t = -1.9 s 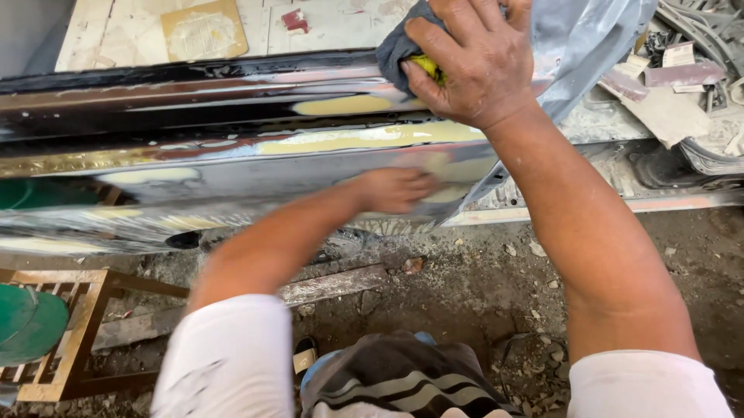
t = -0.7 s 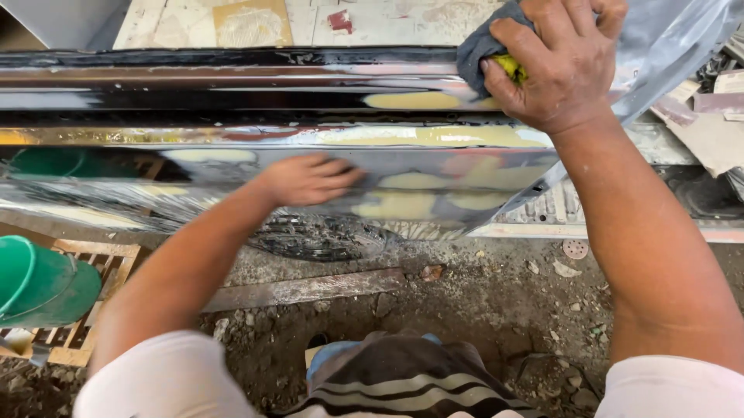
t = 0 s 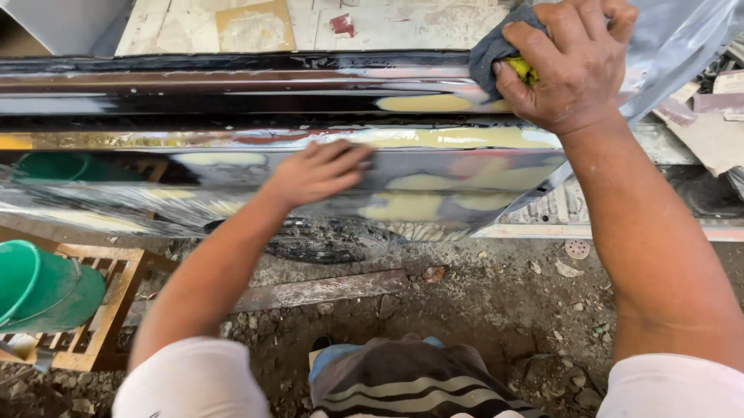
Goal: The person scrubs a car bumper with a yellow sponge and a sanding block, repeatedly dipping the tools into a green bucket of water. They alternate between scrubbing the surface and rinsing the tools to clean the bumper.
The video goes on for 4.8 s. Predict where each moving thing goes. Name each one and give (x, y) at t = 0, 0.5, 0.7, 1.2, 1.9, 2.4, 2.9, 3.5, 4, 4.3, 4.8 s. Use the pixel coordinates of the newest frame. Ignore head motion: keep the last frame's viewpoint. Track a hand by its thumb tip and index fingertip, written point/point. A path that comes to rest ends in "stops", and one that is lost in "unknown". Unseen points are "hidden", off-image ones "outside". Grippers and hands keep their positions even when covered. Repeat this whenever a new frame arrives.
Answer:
gray and yellow cloth sponge bundle: (505, 58) (488, 60) (493, 58) (488, 65) (497, 58) (499, 62) (493, 57) (487, 60) (487, 66) (489, 70) (424, 65)
dark sanding block with yellow edge: (352, 154) hidden hidden hidden hidden (310, 186) hidden hidden hidden hidden hidden
left hand: (342, 176)/(352, 169) (523, 195)/(547, 178) (440, 180)/(460, 170) (526, 193)/(542, 178) (420, 196)/(440, 192) (297, 207)/(314, 193) (372, 190)/(390, 178) (525, 193)/(551, 174) (528, 199)/(553, 181) (403, 192)/(418, 185) (438, 183)/(449, 169)
right hand: (516, 73)/(523, 46) (501, 73)/(506, 48) (511, 73)/(513, 45) (501, 80)/(502, 50) (510, 68)/(514, 46) (515, 69)/(518, 46) (508, 67)/(513, 44) (502, 72)/(505, 42) (499, 85)/(503, 55) (500, 80)/(502, 51) (425, 81)/(419, 50)

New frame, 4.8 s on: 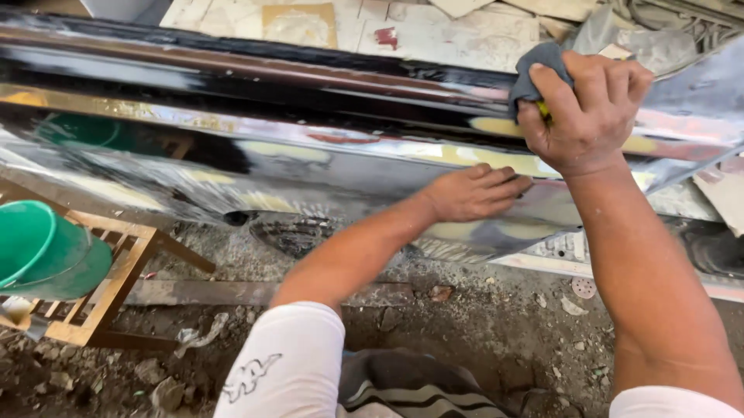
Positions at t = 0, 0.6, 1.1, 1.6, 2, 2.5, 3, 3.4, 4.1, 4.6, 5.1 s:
gray and yellow cloth sponge bundle: (537, 86) (316, 36) (320, 46) (321, 53) (325, 45) (317, 48) (326, 59) (321, 58) (333, 63) (338, 61) (341, 61)
dark sanding block with yellow edge: hidden hidden hidden hidden hidden (280, 168) hidden hidden hidden hidden (257, 149)
left hand: (491, 201)/(507, 190) (377, 187)/(390, 178) (303, 162)/(313, 155) (267, 160)/(266, 157) (390, 192)/(409, 181) (277, 178)/(277, 176) (352, 203)/(371, 193) (371, 209)/(388, 198) (384, 206)/(397, 197) (281, 171)/(288, 162) (262, 154)/(265, 155)
right hand: (534, 102)/(537, 71) (330, 69)/(316, 36) (319, 59)/(315, 25) (324, 67)/(319, 31) (326, 61)/(322, 27) (313, 57)/(314, 27) (328, 73)/(324, 41) (325, 67)/(318, 34) (333, 77)/(332, 48) (328, 73)/(335, 45) (337, 71)/(339, 42)

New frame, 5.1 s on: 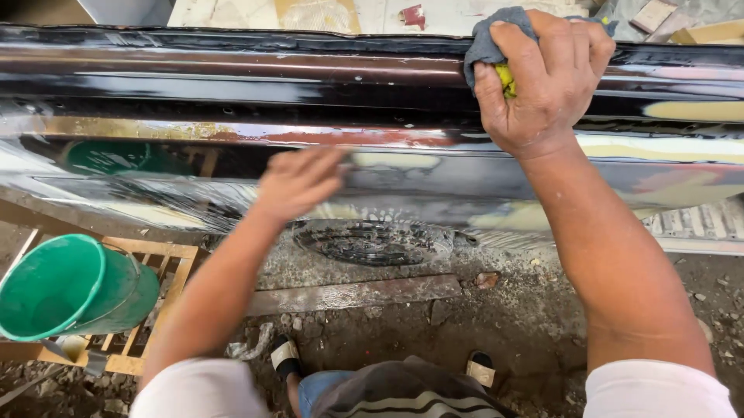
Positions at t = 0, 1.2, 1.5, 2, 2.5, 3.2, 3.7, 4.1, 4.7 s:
gray and yellow cloth sponge bundle: (495, 58) (505, 62) (538, 62) (520, 59) (522, 70) (305, 130) (654, 157) (647, 157) (639, 152)
dark sanding block with yellow edge: (339, 163) (334, 163) (332, 163) hidden hidden (265, 143) (429, 163) (364, 156) (440, 143)
left hand: (343, 168)/(350, 169) (515, 194)/(540, 179) (334, 181)/(337, 178) (394, 207)/(415, 198) (476, 198)/(495, 187) (283, 157)/(268, 142) (419, 178)/(438, 160) (367, 170)/(380, 160) (420, 167)/(444, 149)
right hand: (485, 71)/(498, 37) (510, 82)/(518, 44) (524, 79)/(540, 43) (521, 73)/(530, 44) (520, 85)/(530, 56) (320, 157)/(309, 140) (649, 153)/(666, 145) (637, 155)/(658, 143) (634, 152)/(648, 143)

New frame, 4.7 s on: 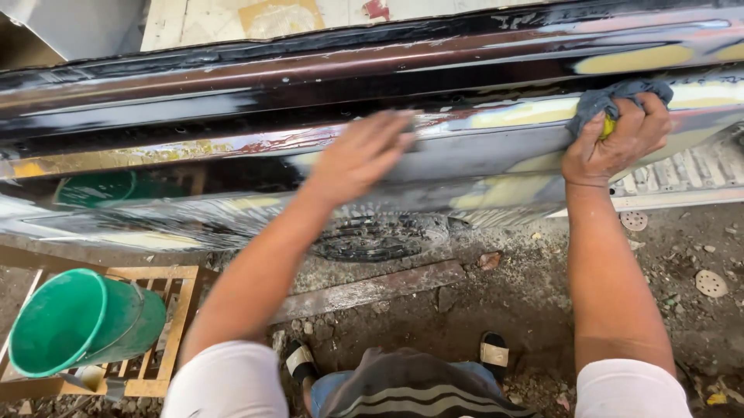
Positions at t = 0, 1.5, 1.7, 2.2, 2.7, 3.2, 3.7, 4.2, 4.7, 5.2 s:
gray and yellow cloth sponge bundle: (604, 111) (305, 59) (306, 73) (571, 22) (578, 26) (585, 30) (606, 27) (274, 91) (521, 140) (391, 168)
dark sanding block with yellow edge: (405, 128) (315, 163) (336, 157) (527, 152) (415, 172) (318, 190) (424, 151) (281, 160) (278, 156) (318, 166)
left hand: (389, 154)/(409, 132) (357, 184)/(362, 174) (330, 180)/(335, 164) (491, 180)/(511, 163) (439, 192)/(456, 180) (310, 203)/(324, 193) (396, 172)/(415, 166) (302, 179)/(291, 159) (289, 169)/(278, 154) (321, 175)/(316, 163)
right hand: (598, 112)/(613, 101) (277, 89)/(228, 69) (335, 96)/(307, 78) (549, 15)/outside unknown

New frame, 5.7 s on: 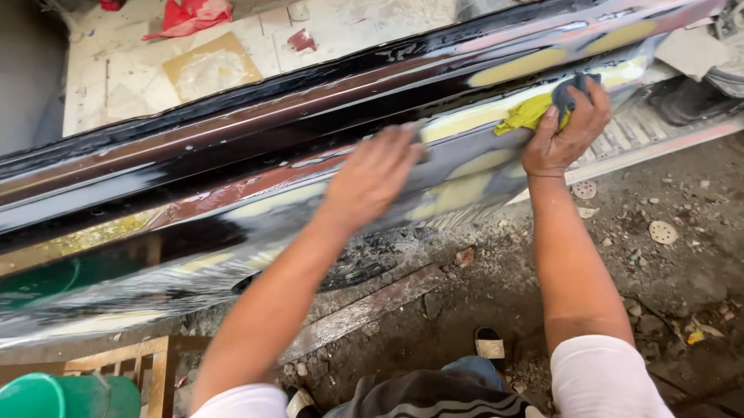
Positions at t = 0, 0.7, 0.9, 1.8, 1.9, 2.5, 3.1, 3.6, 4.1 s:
gray and yellow cloth sponge bundle: (549, 106) (529, 110) (535, 110) (375, 164) (352, 169) (276, 194) (335, 199) (318, 249) (239, 299)
dark sanding block with yellow edge: (414, 144) (400, 187) (386, 186) (297, 183) (209, 200) (98, 241) (129, 232) (211, 239) (205, 274)
left hand: (392, 175)/(407, 144) (385, 199)/(397, 186) (374, 198)/(383, 190) (289, 207)/(294, 186) (220, 220)/(213, 203) (118, 254)/(92, 242) (151, 251)/(129, 239) (225, 252)/(201, 241) (215, 291)/(203, 269)
right hand: (549, 108)/(564, 89) (535, 110)/(548, 94) (537, 113)/(550, 96) (360, 171)/(376, 142) (329, 181)/(344, 151) (282, 192)/(267, 177) (353, 191)/(351, 190) (318, 219)/(306, 227) (215, 281)/(207, 248)

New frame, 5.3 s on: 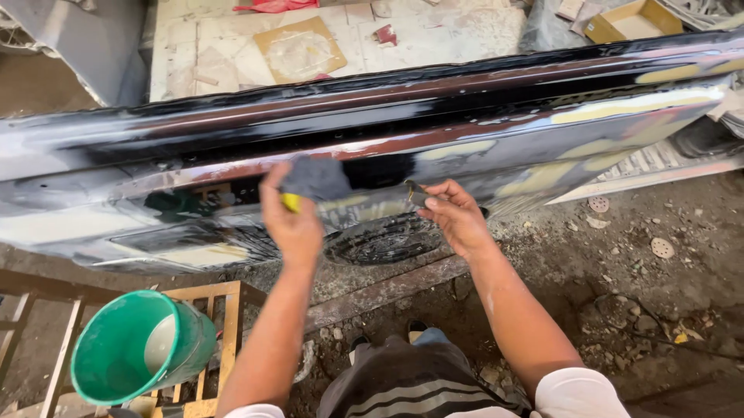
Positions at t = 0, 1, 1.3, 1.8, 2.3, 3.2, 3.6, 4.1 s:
gray and yellow cloth sponge bundle: (312, 183) (443, 85) (505, 78) (508, 80) (251, 71) (428, 157) (441, 179) (323, 249)
dark sanding block with yellow edge: (418, 196) (588, 135) (617, 124) (620, 114) hidden hidden (459, 143) (308, 204)
left hand: (308, 199)/(292, 165) (436, 107)/(468, 87) (494, 105)/(532, 83) (491, 102)/(513, 76) (242, 68)/(229, 46) (429, 146)/(416, 129) (438, 169)/(429, 155) (316, 245)/(291, 216)
right hand: (427, 201)/(428, 195) (583, 147)/(598, 130) (609, 137)/(630, 121) (603, 128)/(630, 105) (421, 130)/(406, 118) (440, 128)/(440, 116) (459, 155)/(460, 122) (312, 213)/(309, 196)

